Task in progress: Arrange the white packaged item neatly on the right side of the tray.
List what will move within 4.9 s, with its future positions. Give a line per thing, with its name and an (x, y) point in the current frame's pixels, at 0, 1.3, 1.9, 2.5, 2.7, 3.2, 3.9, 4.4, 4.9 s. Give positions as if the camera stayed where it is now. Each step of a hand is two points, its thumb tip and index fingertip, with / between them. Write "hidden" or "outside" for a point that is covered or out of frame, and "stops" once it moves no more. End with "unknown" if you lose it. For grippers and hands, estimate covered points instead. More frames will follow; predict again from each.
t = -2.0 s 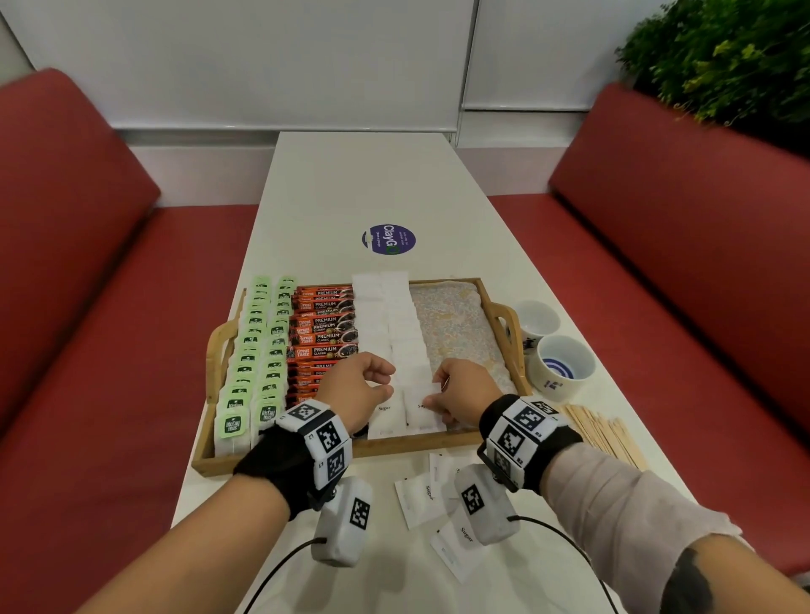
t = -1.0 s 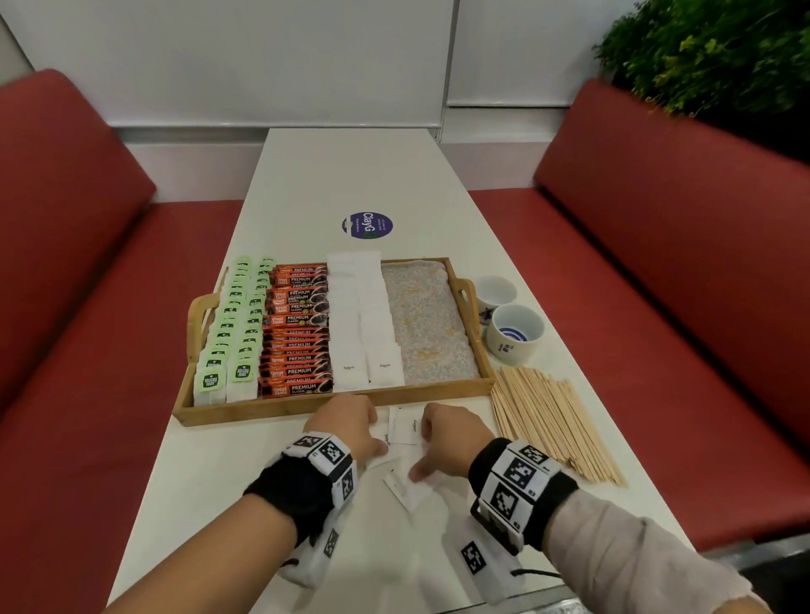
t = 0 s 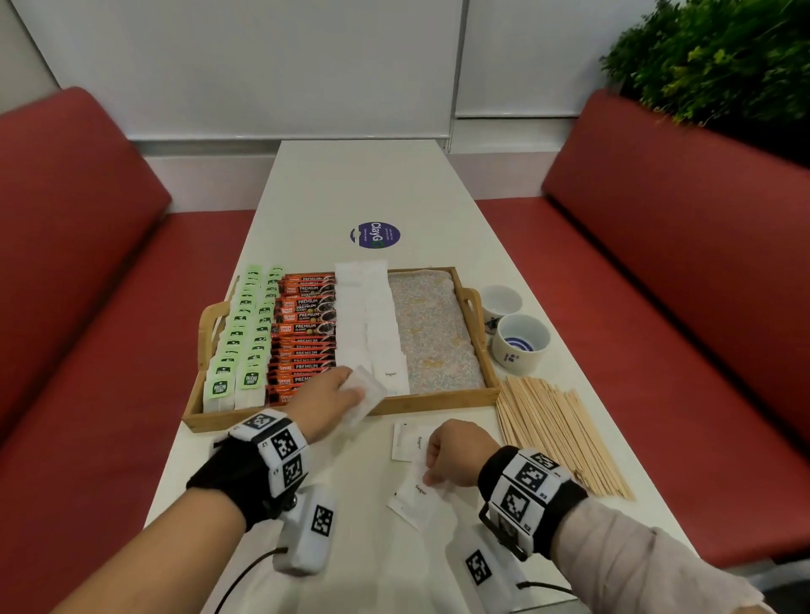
white sugar packet: (362, 392) (388, 371) (375, 387) (344, 363) (335, 356) (330, 354) (366, 370) (366, 378) (371, 374)
white sugar packet: (415, 499) (424, 430) (375, 395) (345, 366) (337, 358) (332, 356) (369, 371) (369, 378) (375, 375)
white sugar packet: (410, 442) (410, 442) (406, 438) (410, 412) (405, 351) (386, 371) (398, 375) stops
left hand: (361, 386)/(362, 388) (400, 370)/(387, 358) (375, 384)/(372, 373) (345, 358)/(344, 347) (336, 351)/(333, 337) (332, 350)/(330, 336) (357, 359)/(360, 356) (362, 368)/(357, 347) (370, 349)/(365, 334)
right hand: (423, 479)/(432, 473) (430, 411)/(433, 406) (417, 445)/(424, 420) (417, 419)/(423, 407) (415, 346)/(408, 350) (391, 371)/(390, 353) (373, 358)/(372, 355) (371, 372)/(379, 351) (377, 351)/(390, 335)

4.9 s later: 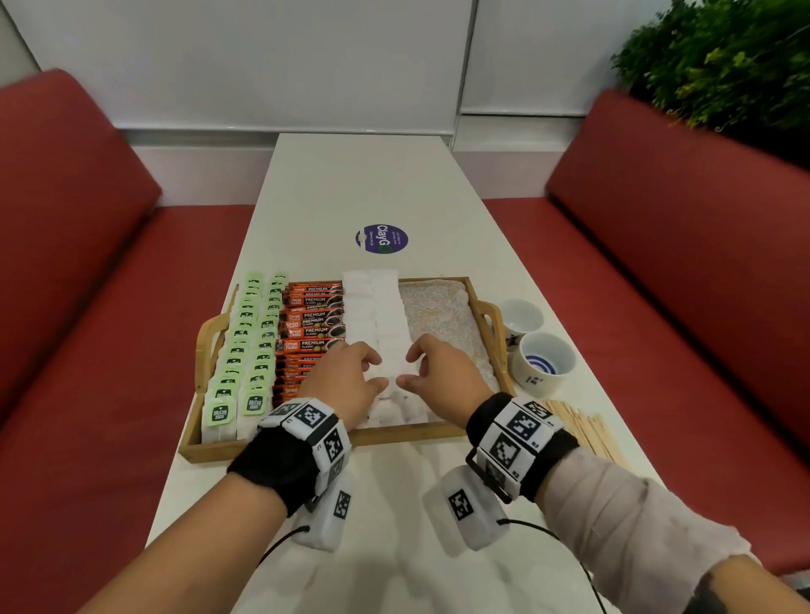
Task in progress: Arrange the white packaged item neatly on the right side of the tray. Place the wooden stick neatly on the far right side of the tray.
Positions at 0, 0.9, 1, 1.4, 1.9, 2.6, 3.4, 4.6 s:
large bundle of wooden stir sticks: (583, 433) (558, 455) (556, 454) (561, 454) (561, 449) (556, 455) (527, 473) (467, 421)
left hand: (386, 373)/(380, 355) (539, 463)/(543, 470) (541, 462)/(541, 470) (554, 450)/(553, 452) (564, 438)/(570, 444) (560, 448)/(537, 440) (535, 485)/(527, 485) (491, 454)/(495, 426)
right hand: (395, 375)/(407, 356) (573, 462)/(576, 428) (570, 469)/(575, 441) (573, 479)/(571, 454) (576, 474)/(567, 440) (581, 467)/(576, 445) (543, 498)/(544, 476) (473, 433)/(496, 390)

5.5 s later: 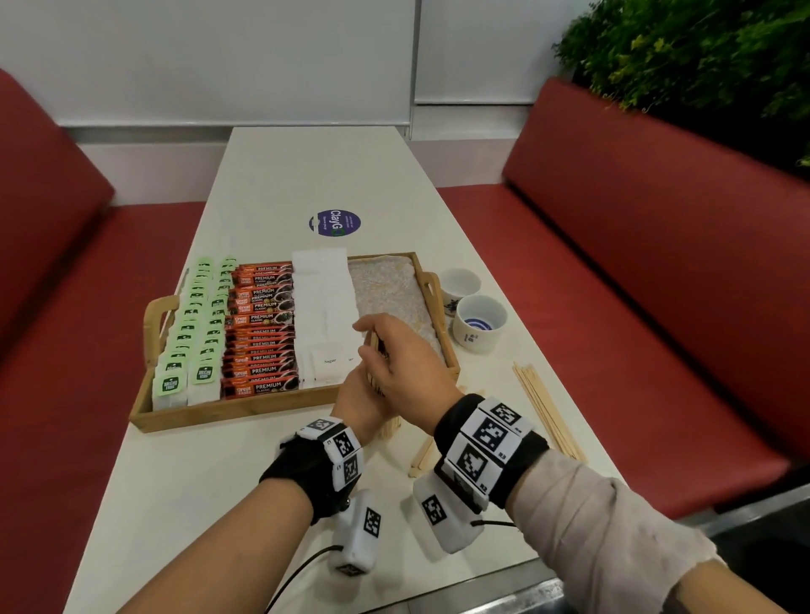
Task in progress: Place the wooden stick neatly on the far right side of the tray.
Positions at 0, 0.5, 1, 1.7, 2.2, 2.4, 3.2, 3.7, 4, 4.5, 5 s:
large bundle of wooden stir sticks: (378, 380) (380, 404) (381, 428) (368, 281) (371, 263) (384, 282) (379, 302) (380, 309) stops
right hand: (363, 344)/(353, 323) (339, 339)/(328, 327) (326, 379)/(336, 358) (353, 335)/(377, 307) (347, 295)/(362, 282) (366, 301)/(376, 295) (367, 319)/(395, 309) (360, 327)/(392, 314) (360, 325)/(399, 310) (357, 311)/(406, 299) (377, 310)/(402, 305)

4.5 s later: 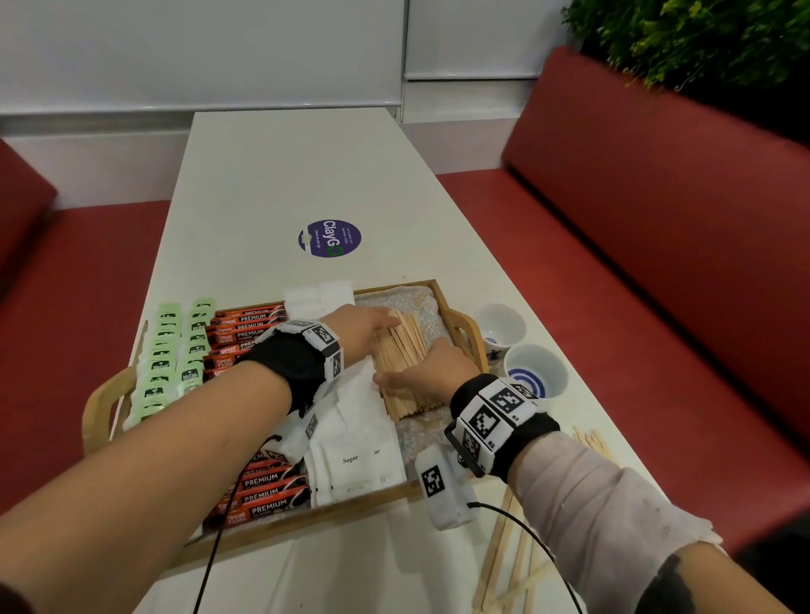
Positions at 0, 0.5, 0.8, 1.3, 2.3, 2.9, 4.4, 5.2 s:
large bundle of wooden stir sticks: (402, 363) (401, 364) (399, 367) (399, 363) (388, 339) stops
small bundle of wooden stir sticks: (594, 446) (594, 446) (594, 446) (594, 446) (566, 427) (553, 441) (505, 462) (486, 427)
left hand: (377, 341)/(401, 313) (380, 314)/(394, 293) (390, 328)/(398, 301) (382, 321)/(394, 289) (514, 495)/(495, 512) (538, 554)/(486, 479) (516, 517)/(506, 494) (539, 500)/(561, 489)
right hand: (376, 377)/(432, 346) (400, 370)/(428, 355) (423, 366)/(428, 359) (428, 366)/(433, 360) (630, 493)/(614, 471) (628, 541)/(612, 542) (578, 526)/(576, 502) (533, 493)/(564, 400)

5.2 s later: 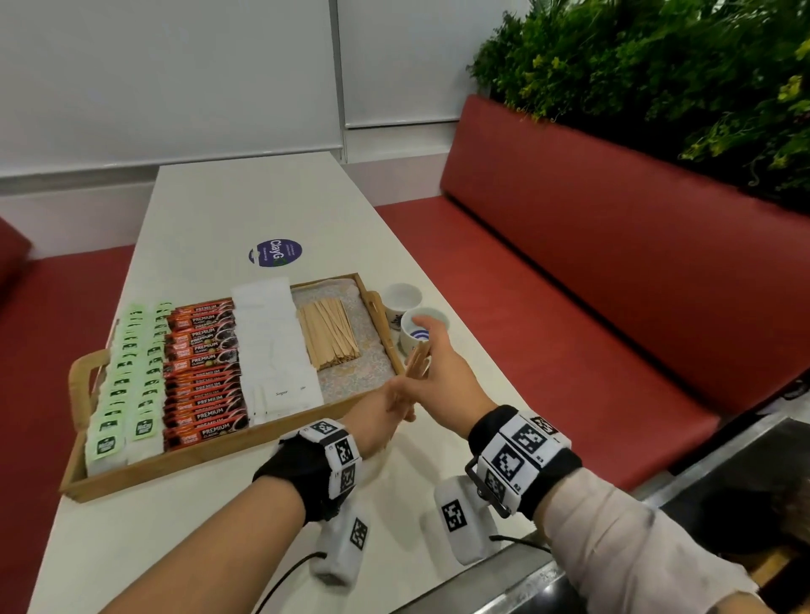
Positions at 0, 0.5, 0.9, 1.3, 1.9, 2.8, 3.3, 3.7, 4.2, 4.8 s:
small bundle of wooden stir sticks: (408, 386) (385, 389) (380, 393) (376, 412) (349, 348) (347, 305) (348, 315) (349, 322) (352, 320) (355, 320)
left hand: (410, 395)/(426, 387) (389, 400)/(398, 404) (385, 404)/(396, 393) (377, 415)/(381, 426) (363, 347)/(369, 363) (350, 297)/(351, 310) (327, 315)/(352, 310) (330, 320)/(351, 320) (326, 319)/(348, 317) (269, 308)/(289, 301)
right hand: (393, 379)/(411, 317) (380, 379)/(365, 348) (363, 378)/(361, 363) (369, 396)/(365, 395) (372, 319)/(378, 293) (350, 348)/(357, 338) (358, 335)/(364, 329) (361, 332)/(365, 328) (362, 335)/(369, 326) (380, 300)/(382, 307)

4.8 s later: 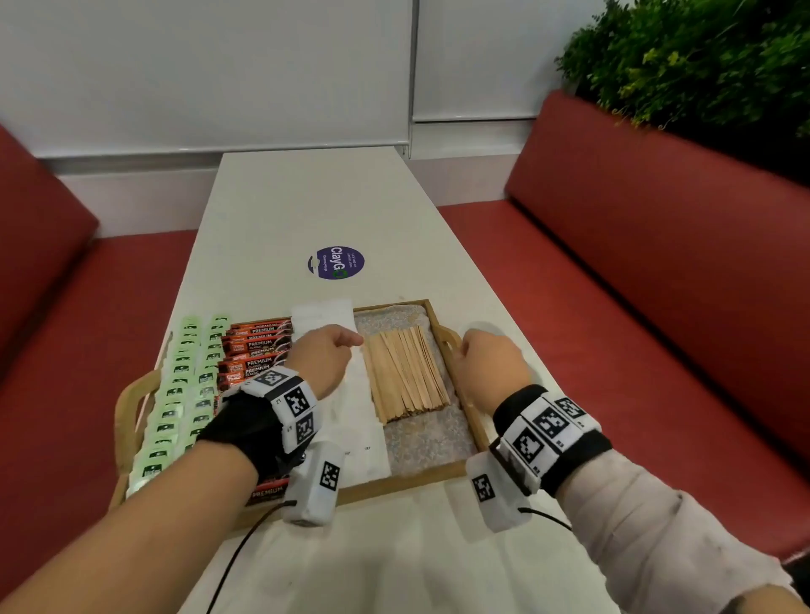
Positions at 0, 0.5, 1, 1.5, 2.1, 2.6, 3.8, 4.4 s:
wooden serving tray: (297, 405) (307, 407) (311, 405) (312, 404) (309, 381) (302, 361) (292, 336) (292, 336)
left hand: (335, 346)/(357, 338) (123, 377)/(146, 354) (121, 416)/(125, 383) (120, 404)/(126, 379) (148, 379)/(138, 353) (145, 362)/(141, 329) (209, 327)/(194, 301) (451, 354)/(432, 321)
right hand: (465, 349)/(464, 355) (453, 344)/(466, 340) (464, 347)/(456, 335) (449, 343)/(455, 339) (439, 327)/(444, 331) (428, 309)/(434, 311) (438, 293)/(446, 276) (493, 414)/(527, 350)

